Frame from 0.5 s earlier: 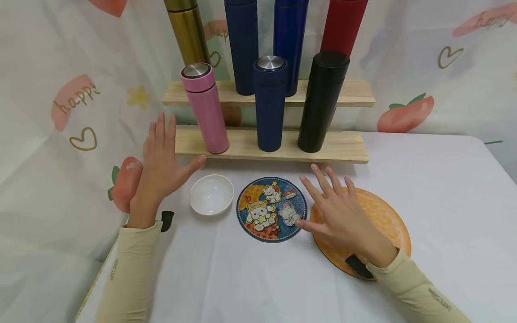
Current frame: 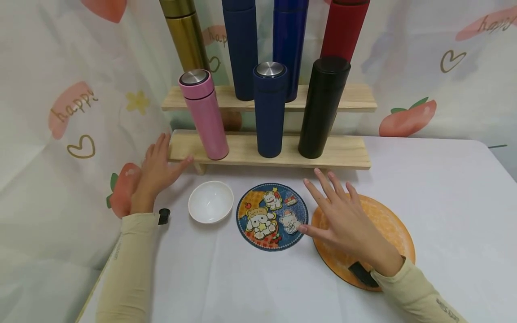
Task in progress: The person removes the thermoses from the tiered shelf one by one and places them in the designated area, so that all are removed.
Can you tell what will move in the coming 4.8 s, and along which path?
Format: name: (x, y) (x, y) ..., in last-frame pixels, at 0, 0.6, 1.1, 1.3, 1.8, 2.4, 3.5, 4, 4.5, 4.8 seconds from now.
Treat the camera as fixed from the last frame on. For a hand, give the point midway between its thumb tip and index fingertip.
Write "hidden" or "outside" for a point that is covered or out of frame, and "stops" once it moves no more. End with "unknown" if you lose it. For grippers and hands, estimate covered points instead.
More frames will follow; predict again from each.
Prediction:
black thermos: (322, 109) (322, 109) (322, 109) (322, 109) (323, 110) (330, 110) (408, 92) (410, 99) (407, 108) (399, 113)
right hand: (310, 203) (325, 181) (353, 116) (356, 99) (333, 109) (339, 111) (409, 99) (412, 104) (411, 110) (406, 114)

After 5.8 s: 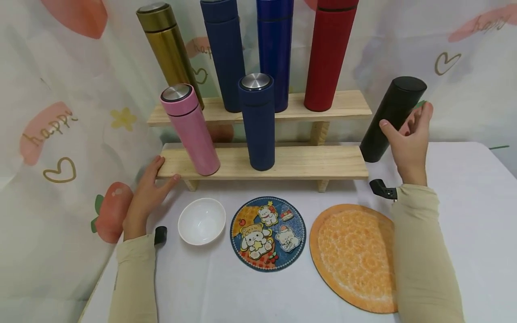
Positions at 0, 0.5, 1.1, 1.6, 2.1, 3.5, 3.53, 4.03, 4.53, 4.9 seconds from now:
navy thermos with silver top: (259, 122) (259, 122) (259, 122) (259, 122) (260, 123) (334, 116) (337, 116) (389, 103) (437, 95) (456, 99)
right hand: (414, 110) (418, 87) (313, 113) (280, 121) (271, 125) (344, 119) (346, 118) (392, 110) (436, 102) (453, 105)

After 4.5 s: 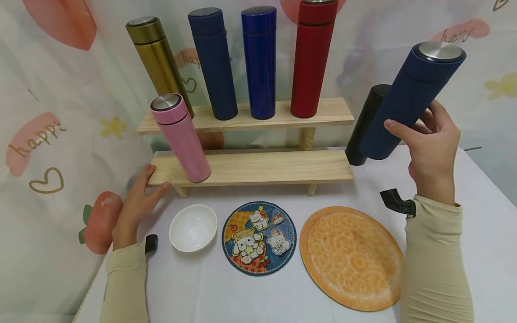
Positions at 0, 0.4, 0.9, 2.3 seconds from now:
navy thermos with silver top: (409, 101) (426, 105) (428, 117) (404, 126)
right hand: (408, 108) (424, 110) (430, 117) (407, 127)

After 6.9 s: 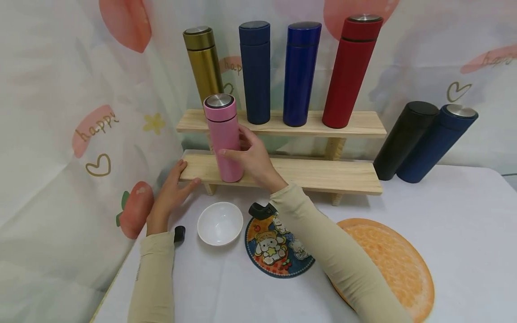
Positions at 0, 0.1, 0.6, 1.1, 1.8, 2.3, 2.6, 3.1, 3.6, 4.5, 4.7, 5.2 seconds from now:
pink thermos: (225, 139) (229, 139) (261, 140) (284, 141) (320, 142) (356, 136) (377, 131) (416, 128) (447, 131) (472, 149) (479, 150) (493, 150)
right hand: (236, 137) (240, 136) (271, 138) (296, 140) (330, 140) (363, 133) (380, 129) (416, 127) (446, 129) (469, 147) (475, 148) (487, 146)

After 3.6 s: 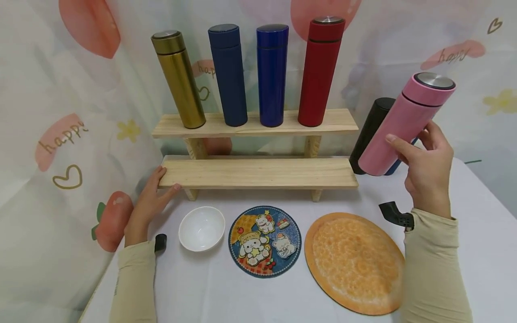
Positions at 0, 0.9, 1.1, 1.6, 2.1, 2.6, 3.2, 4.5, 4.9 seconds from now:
pink thermos: (403, 125) (427, 140) (433, 141) (446, 140) (441, 138) (433, 137) (432, 137) (441, 134) (441, 134)
right hand: (408, 123) (430, 139) (436, 139) (447, 137) (443, 135) (434, 135) (434, 137) (467, 101) (434, 90)

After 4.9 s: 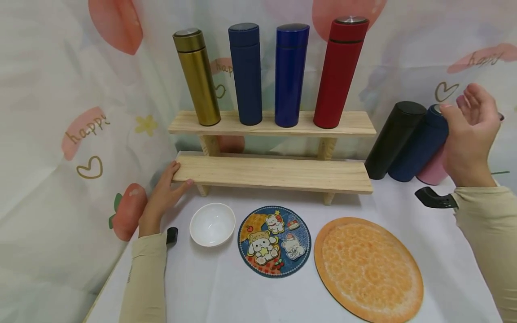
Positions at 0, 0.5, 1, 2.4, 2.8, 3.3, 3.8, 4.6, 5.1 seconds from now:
red thermos: (339, 73) (339, 73) (339, 73) (338, 75) (342, 77) (358, 81) (386, 85) (415, 109) (423, 128)
right hand: (463, 94) (415, 87) (382, 82) (345, 74) (349, 76) (365, 79) (394, 85) (425, 111) (431, 130)

